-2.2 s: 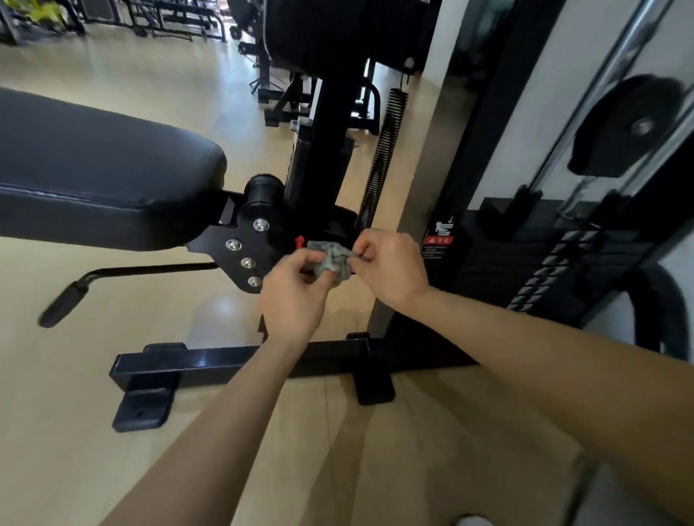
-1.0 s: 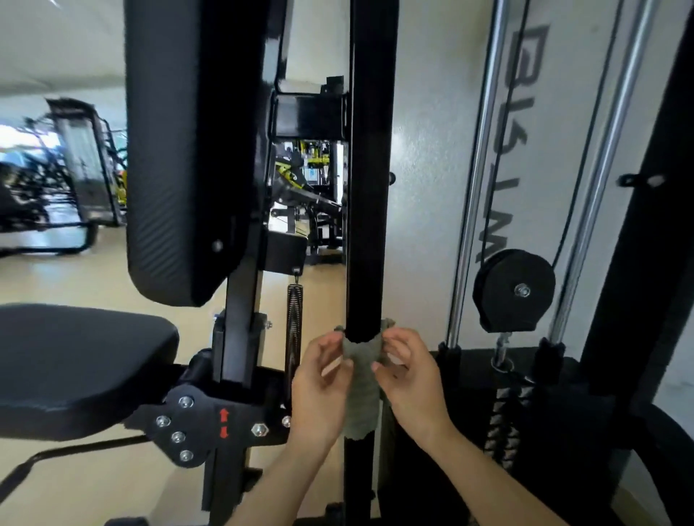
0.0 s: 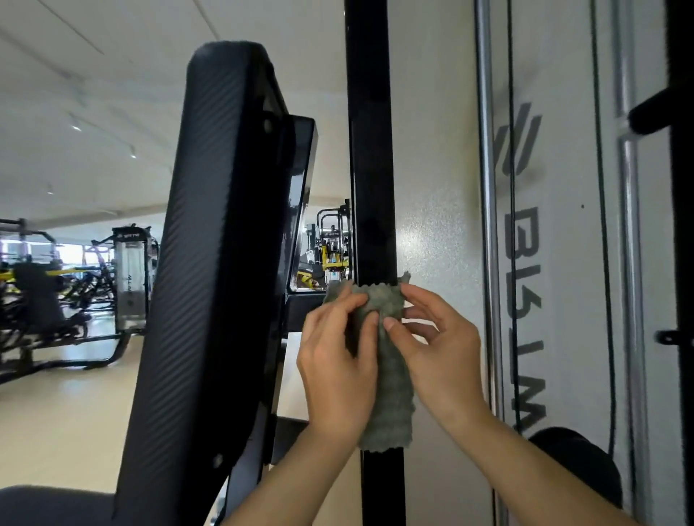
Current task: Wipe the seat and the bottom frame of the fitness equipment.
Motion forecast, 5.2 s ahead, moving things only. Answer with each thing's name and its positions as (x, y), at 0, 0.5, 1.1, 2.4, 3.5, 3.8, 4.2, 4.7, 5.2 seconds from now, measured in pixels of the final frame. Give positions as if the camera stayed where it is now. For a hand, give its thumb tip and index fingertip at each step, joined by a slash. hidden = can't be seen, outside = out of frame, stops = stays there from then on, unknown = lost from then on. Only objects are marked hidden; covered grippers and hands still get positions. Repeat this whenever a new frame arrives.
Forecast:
gray-green cleaning cloth: (385, 369) (386, 231) (369, 48) outside outside outside outside outside outside
left hand: (370, 315)/(364, 295) (368, 175)/(362, 157) (360, 11)/outside outside outside outside outside outside outside
right hand: (386, 322)/(398, 285) (386, 185)/(392, 147) (377, 33)/(388, 3) outside outside outside outside outside outside

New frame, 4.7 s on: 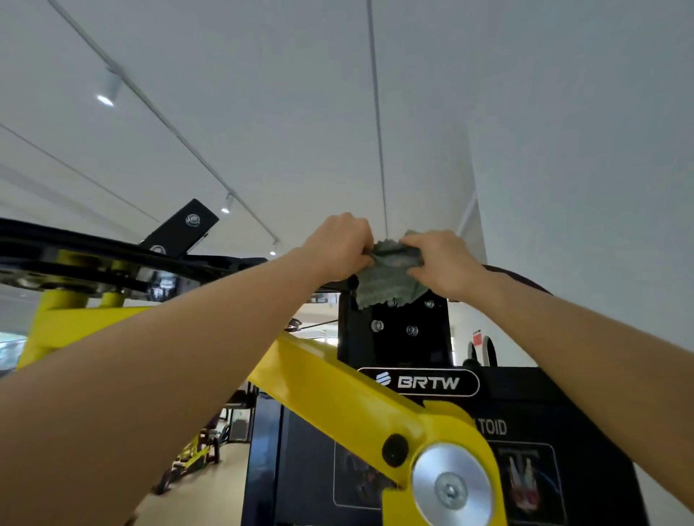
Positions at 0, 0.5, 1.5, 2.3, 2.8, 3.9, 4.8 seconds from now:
gray-green cleaning cloth: (388, 274) (393, 287) (481, 290) (572, 343) (607, 396) (521, 382) (436, 383)
left hand: (370, 257)/(361, 256) (379, 285)/(357, 275) (474, 289)/(466, 274) (574, 324)/(569, 311) (622, 387)/(618, 359) (511, 395)/(502, 360) (422, 385)/(427, 358)
right hand: (410, 272)/(403, 251) (405, 277)/(392, 257) (496, 294)/(490, 276) (587, 364)/(570, 341) (624, 429)/(598, 403) (545, 394)/(539, 362) (452, 385)/(446, 361)

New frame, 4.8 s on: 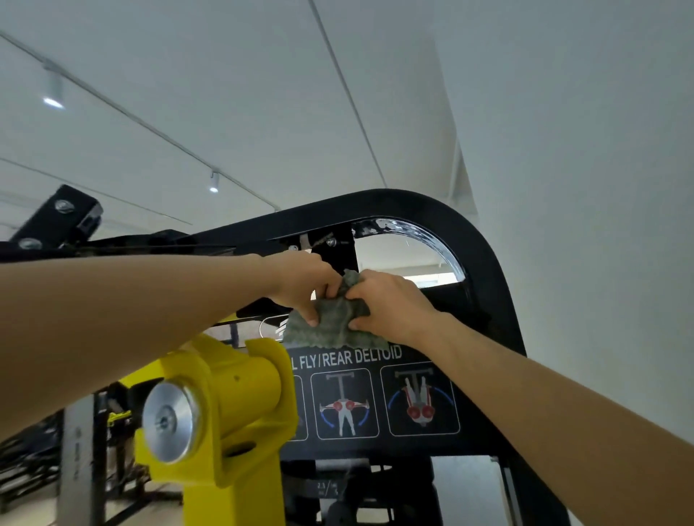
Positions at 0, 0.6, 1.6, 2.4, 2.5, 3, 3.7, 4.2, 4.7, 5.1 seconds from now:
gray-green cleaning cloth: (334, 320) (394, 306) (488, 286) (510, 332) (517, 350) (548, 486) (542, 495) (540, 472) outside outside
left hand: (320, 324)/(329, 297) (384, 307)/(375, 294) (484, 279)/(457, 265) (498, 348)/(491, 320) (502, 366)/(495, 338) (558, 518)/(528, 472) (528, 484)/(521, 468) (522, 458)/(521, 453) outside outside
right hand: (345, 319)/(344, 297) (428, 306)/(421, 289) (507, 285)/(493, 253) (515, 353)/(510, 320) (521, 372)/(516, 334) (552, 508)/(540, 459) (561, 468)/(539, 447) (543, 440)/(534, 410) (569, 520)/(550, 498) outside

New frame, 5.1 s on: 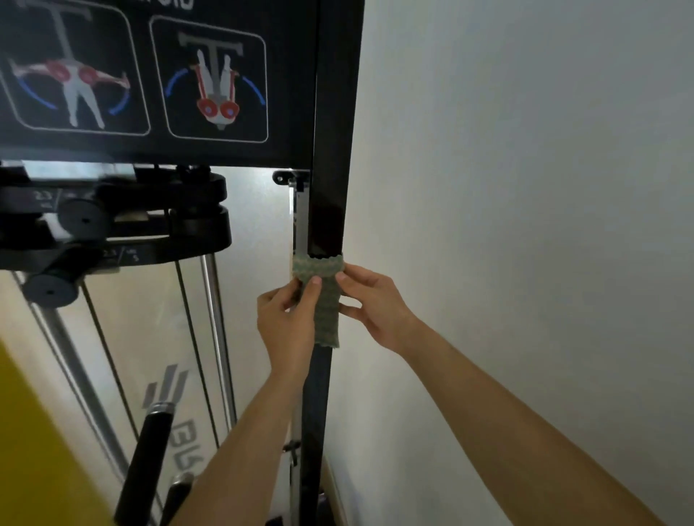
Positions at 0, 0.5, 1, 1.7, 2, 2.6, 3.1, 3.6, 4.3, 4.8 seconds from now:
gray-green cleaning cloth: (323, 296) (320, 349) (316, 405) (313, 465) (309, 486) outside outside outside outside outside
left hand: (314, 276)/(308, 275) (312, 327)/(309, 326) (308, 395)/(308, 384) (308, 455)/(309, 450) (306, 480)/(304, 464) outside/(301, 517) outside outside outside outside
right hand: (339, 274)/(329, 265) (336, 326)/(329, 317) (324, 393)/(323, 372) (317, 456)/(317, 439) (313, 483)/(314, 465) outside/(310, 511) outside outside outside/(318, 512) outside

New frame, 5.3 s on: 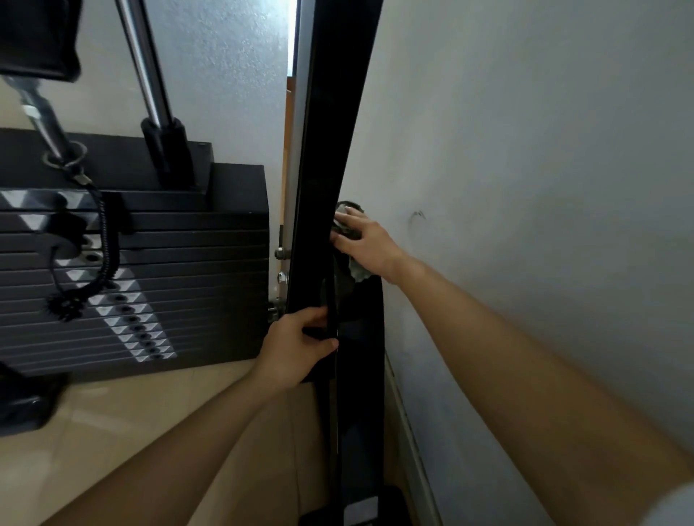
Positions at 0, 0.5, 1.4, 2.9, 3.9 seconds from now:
gray-green cleaning cloth: (354, 245) (367, 300) (368, 355) (367, 490) (351, 308)
left hand: (337, 343)/(334, 309) (346, 296)/(350, 281) (347, 366)/(349, 347) (330, 511)/(366, 486) (343, 331)/(337, 297)
right hand: (327, 237)/(331, 216) (355, 308)/(358, 262) (380, 317)/(373, 311) (393, 411)/(374, 434) (379, 296)/(377, 266)

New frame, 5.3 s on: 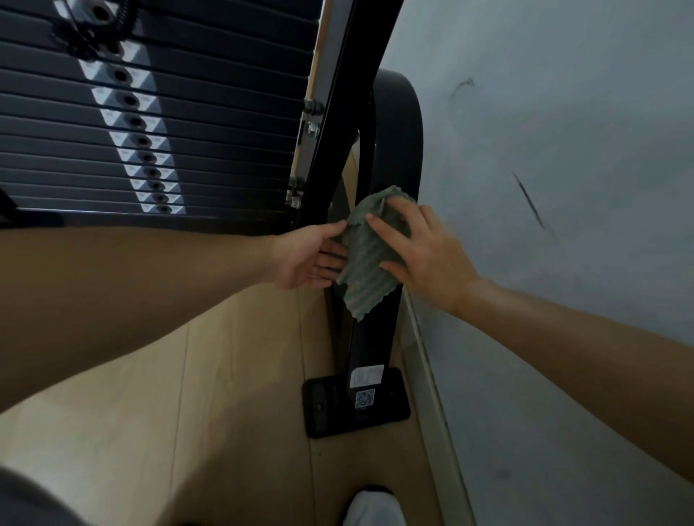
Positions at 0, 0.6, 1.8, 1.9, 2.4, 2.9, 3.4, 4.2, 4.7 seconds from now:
gray-green cleaning cloth: (370, 254) (372, 246) (366, 309) (365, 320) (361, 349) (373, 242) (363, 185) (306, 233) (339, 234)
left hand: (347, 223)/(353, 256) (361, 205)/(365, 229) (336, 253)/(348, 285) (335, 263)/(348, 296) (341, 288)/(352, 319) (360, 218)/(361, 212) (377, 165)/(384, 118) (311, 232)/(320, 214) (324, 251)/(339, 229)
right hand: (388, 260)/(378, 212) (384, 262)/(381, 195) (381, 332)/(384, 270) (376, 345)/(383, 282) (377, 374)/(383, 311) (373, 250)/(402, 194) (378, 177)/(377, 162) (356, 225)/(383, 147) (352, 224)/(386, 153)

